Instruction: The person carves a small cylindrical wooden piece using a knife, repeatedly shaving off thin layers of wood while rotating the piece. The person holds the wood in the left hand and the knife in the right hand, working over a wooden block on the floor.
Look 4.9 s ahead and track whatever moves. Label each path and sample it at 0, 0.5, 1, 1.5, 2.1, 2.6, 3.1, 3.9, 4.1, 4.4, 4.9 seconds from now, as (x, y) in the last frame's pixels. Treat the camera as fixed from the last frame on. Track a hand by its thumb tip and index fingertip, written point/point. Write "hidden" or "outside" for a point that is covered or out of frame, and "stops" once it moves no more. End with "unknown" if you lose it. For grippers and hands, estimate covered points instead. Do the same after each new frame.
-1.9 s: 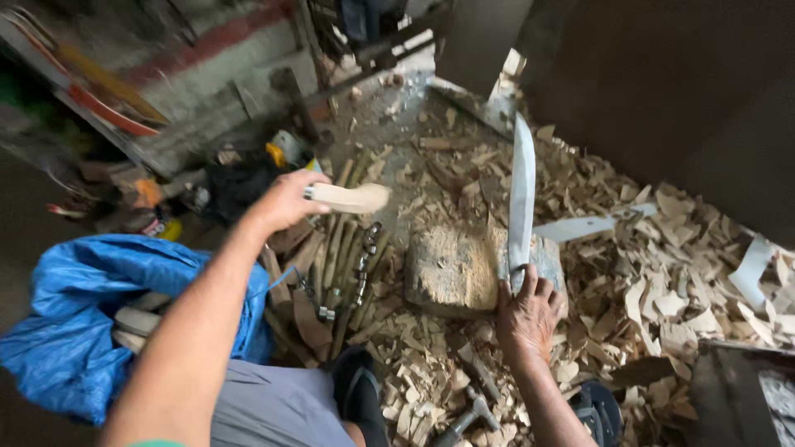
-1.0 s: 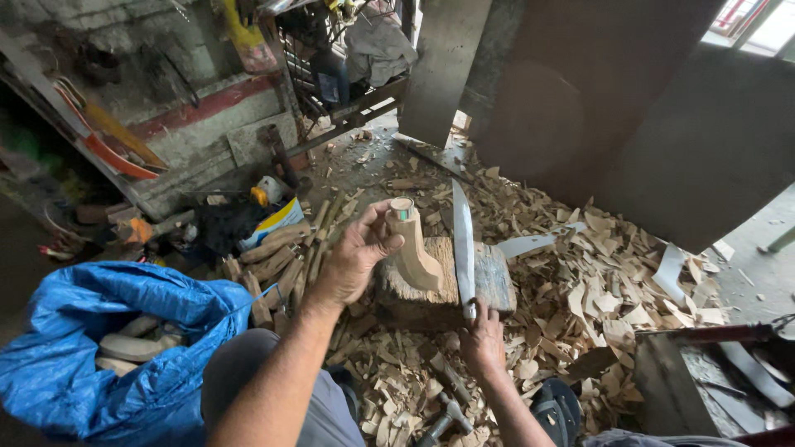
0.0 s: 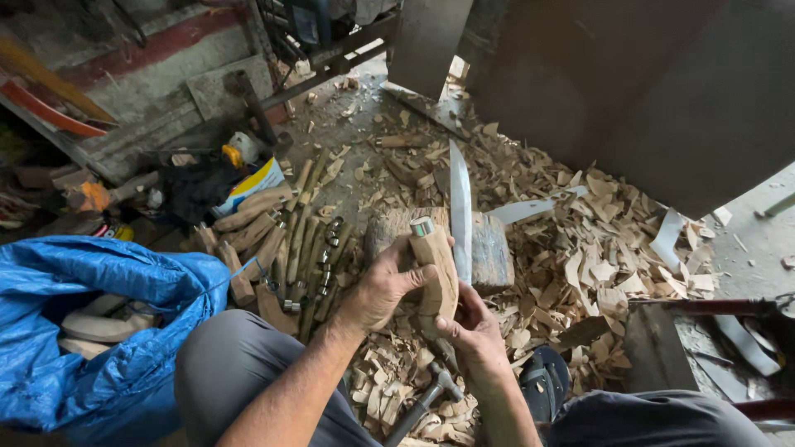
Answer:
carved wooden handle with metal ring: (436, 273) (432, 276) (435, 272) (445, 267) (445, 279) (427, 267) (423, 256) (422, 255) (427, 260) stops
long steel knife: (461, 216) (461, 216) (461, 216) (461, 216) (461, 216) (481, 223) (492, 226) (462, 215) (457, 211) (449, 215) (494, 210)
left hand: (430, 268)/(438, 242) (422, 272)/(432, 242) (427, 279)/(429, 244) (440, 311)/(434, 260) (422, 310)/(427, 269) (425, 280)/(406, 243) (415, 279)/(414, 236) (421, 271)/(415, 234) (425, 277)/(418, 240) stops
right hand: (437, 321)/(443, 278) (433, 317)/(438, 279) (437, 310)/(438, 276) (441, 306)/(448, 271) (454, 302)/(458, 280) (471, 309)/(492, 281) (471, 308)/(489, 288) (461, 321)/(455, 316) (456, 318)/(453, 314) (452, 319)/(449, 312) (467, 327)/(464, 309)

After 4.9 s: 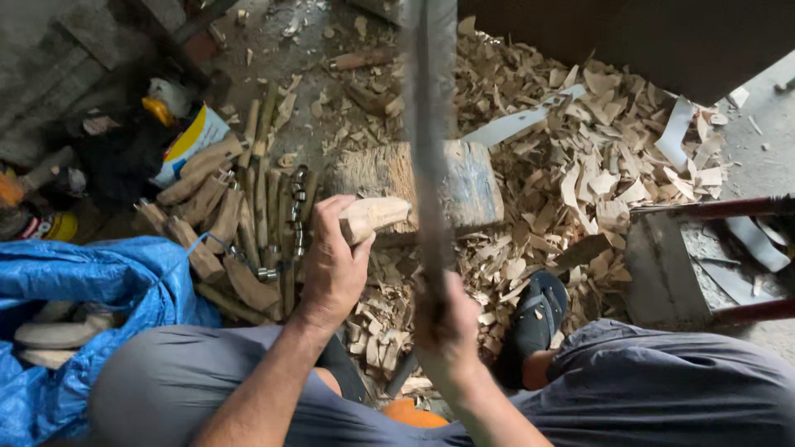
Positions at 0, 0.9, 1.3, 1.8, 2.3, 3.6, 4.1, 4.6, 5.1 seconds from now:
carved wooden handle with metal ring: (374, 216) (380, 217) (377, 205) (384, 216) (380, 223) (383, 211) (379, 225) (367, 232) (366, 234)
long steel knife: (429, 155) (442, 182) (502, 137) (405, 195) (382, 185) (404, 161) (395, 175) (395, 193) (373, 198)
left hand: (372, 237)/(350, 198) (366, 236)/(349, 201) (372, 231)/(354, 198) (369, 236)/(360, 207) (368, 229)/(365, 208) (390, 241)/(374, 210) (380, 231)/(361, 208) (374, 233)/(360, 206) (372, 231)/(357, 204)
right hand: (421, 290)/(416, 270) (422, 299)/(419, 293) (428, 288)/(424, 286) (420, 278)/(418, 278) (417, 277)/(414, 270) (415, 267)/(415, 259) (431, 283)/(430, 296) (406, 310)/(407, 296) (413, 287)/(409, 265)

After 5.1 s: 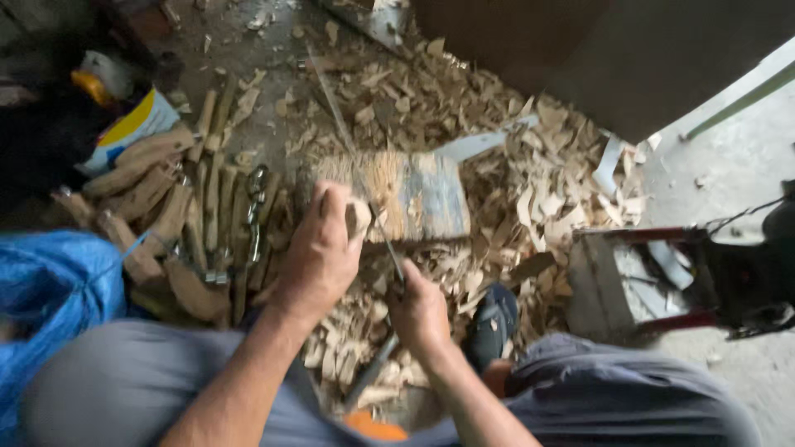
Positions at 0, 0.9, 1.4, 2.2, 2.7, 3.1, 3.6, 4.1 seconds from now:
carved wooden handle with metal ring: (359, 216) (355, 191) (360, 205) (345, 206) (345, 192) (353, 200) (344, 194) (345, 203)
long steel knife: (361, 180) (427, 126) (398, 148) (359, 167) (376, 162) (362, 157) (354, 150) (386, 168)
left hand: (364, 213)/(354, 184) (344, 210)/(352, 180) (348, 214)/(347, 188) (345, 202)/(339, 174) (347, 200)/(339, 176) (344, 216)/(340, 186) (350, 205)/(338, 178) (347, 213)/(339, 180)
right hand: (390, 274)/(388, 251) (414, 254)/(418, 242) (406, 276)/(406, 273) (388, 278)/(384, 262) (397, 262)/(390, 252) (395, 260)/(395, 264) (389, 270)/(388, 267) (403, 263)/(400, 250)

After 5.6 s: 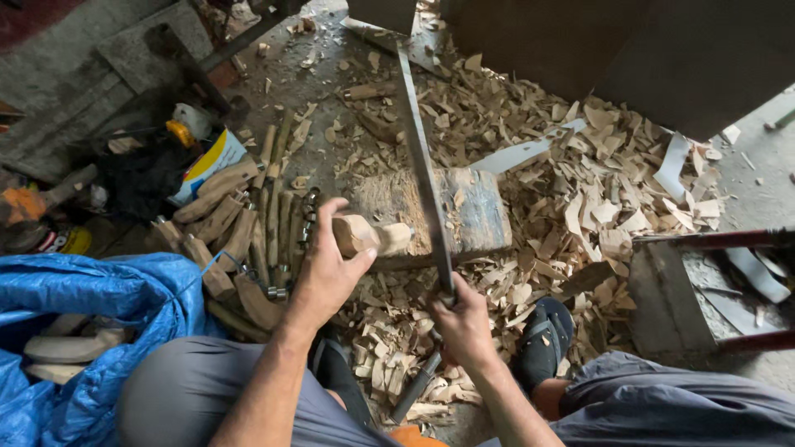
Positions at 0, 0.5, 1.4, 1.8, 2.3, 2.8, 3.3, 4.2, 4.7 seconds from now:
carved wooden handle with metal ring: (370, 236) (380, 242) (372, 243) (380, 234) (380, 238) (378, 250) (379, 239) (376, 239) (378, 231)
long steel knife: (425, 174) (394, 178) (393, 198) (402, 204) (427, 172) (400, 195) (400, 200) (421, 202) (435, 186)
left hand: (371, 245)/(341, 203) (388, 266)/(366, 227) (383, 262)/(363, 225) (388, 259)/(367, 219) (391, 257)/(367, 221) (391, 248)/(369, 215) (390, 251)/(370, 214) (388, 245)/(367, 212) (389, 254)/(370, 222)
right hand: (432, 297)/(430, 293) (415, 310)/(424, 317) (415, 326)/(411, 313) (416, 296)/(421, 292) (428, 297)/(432, 296) (419, 289)/(418, 281) (409, 311)/(406, 293) (415, 296)/(416, 296) (425, 297)/(432, 309)

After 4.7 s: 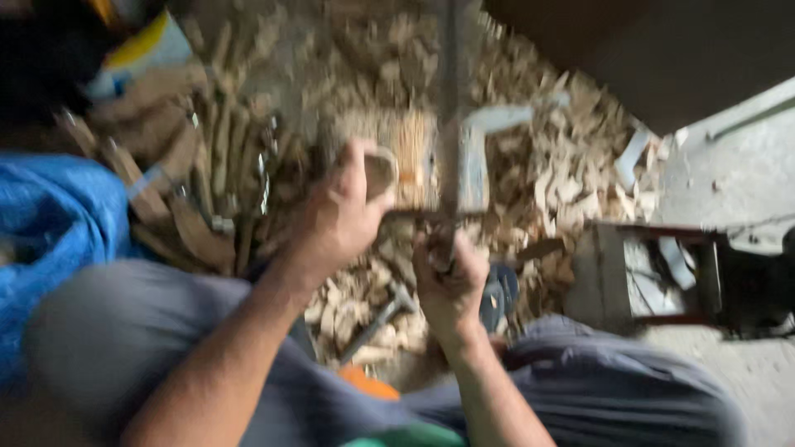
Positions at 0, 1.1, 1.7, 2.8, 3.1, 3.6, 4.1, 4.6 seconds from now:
carved wooden handle with metal ring: (379, 174) (386, 151) (372, 171) (363, 184) (349, 191) (375, 165) (380, 167) (375, 172)
long steel knife: (450, 130) (436, 92) (414, 128) (427, 148) (424, 152) (430, 133) (406, 101) (388, 128)
left hand: (388, 202)/(371, 162) (393, 177)/(375, 132) (381, 196)/(366, 155) (313, 152)/(347, 105) (303, 155)/(345, 104) (384, 178)/(357, 125) (382, 183)/(377, 137) (382, 188)/(379, 148)
right hand: (419, 253)/(427, 267) (424, 224)/(425, 211) (408, 257)/(406, 251) (407, 247)/(404, 234) (406, 248)/(404, 240) (415, 244)/(416, 240) (408, 250)/(411, 248) (410, 254)/(411, 237)

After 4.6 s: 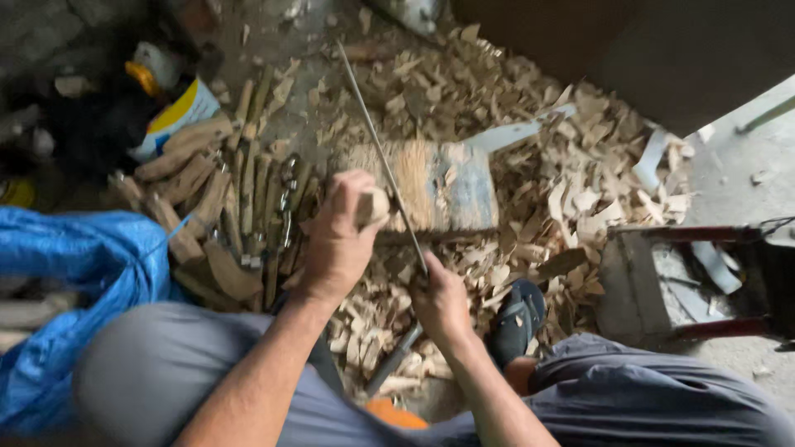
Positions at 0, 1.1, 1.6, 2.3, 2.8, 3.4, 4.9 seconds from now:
carved wooden handle with metal ring: (373, 207) (373, 221) (374, 205) (373, 212) (376, 224) (373, 207) (381, 209)
long steel knife: (385, 168) (406, 167) (429, 163) (392, 153) (386, 171) (419, 156) (410, 172)
left hand: (382, 222)/(373, 186) (382, 221)/(367, 196) (372, 224)/(357, 178) (364, 224)/(360, 182) (372, 229)/(366, 189) (376, 228)/(363, 195) (373, 228)/(374, 198)
right hand: (415, 281)/(414, 265) (421, 284)/(423, 279) (432, 282)/(431, 278) (412, 274)/(415, 267) (408, 278)/(402, 263) (405, 268)/(408, 266) (393, 291)/(396, 285)

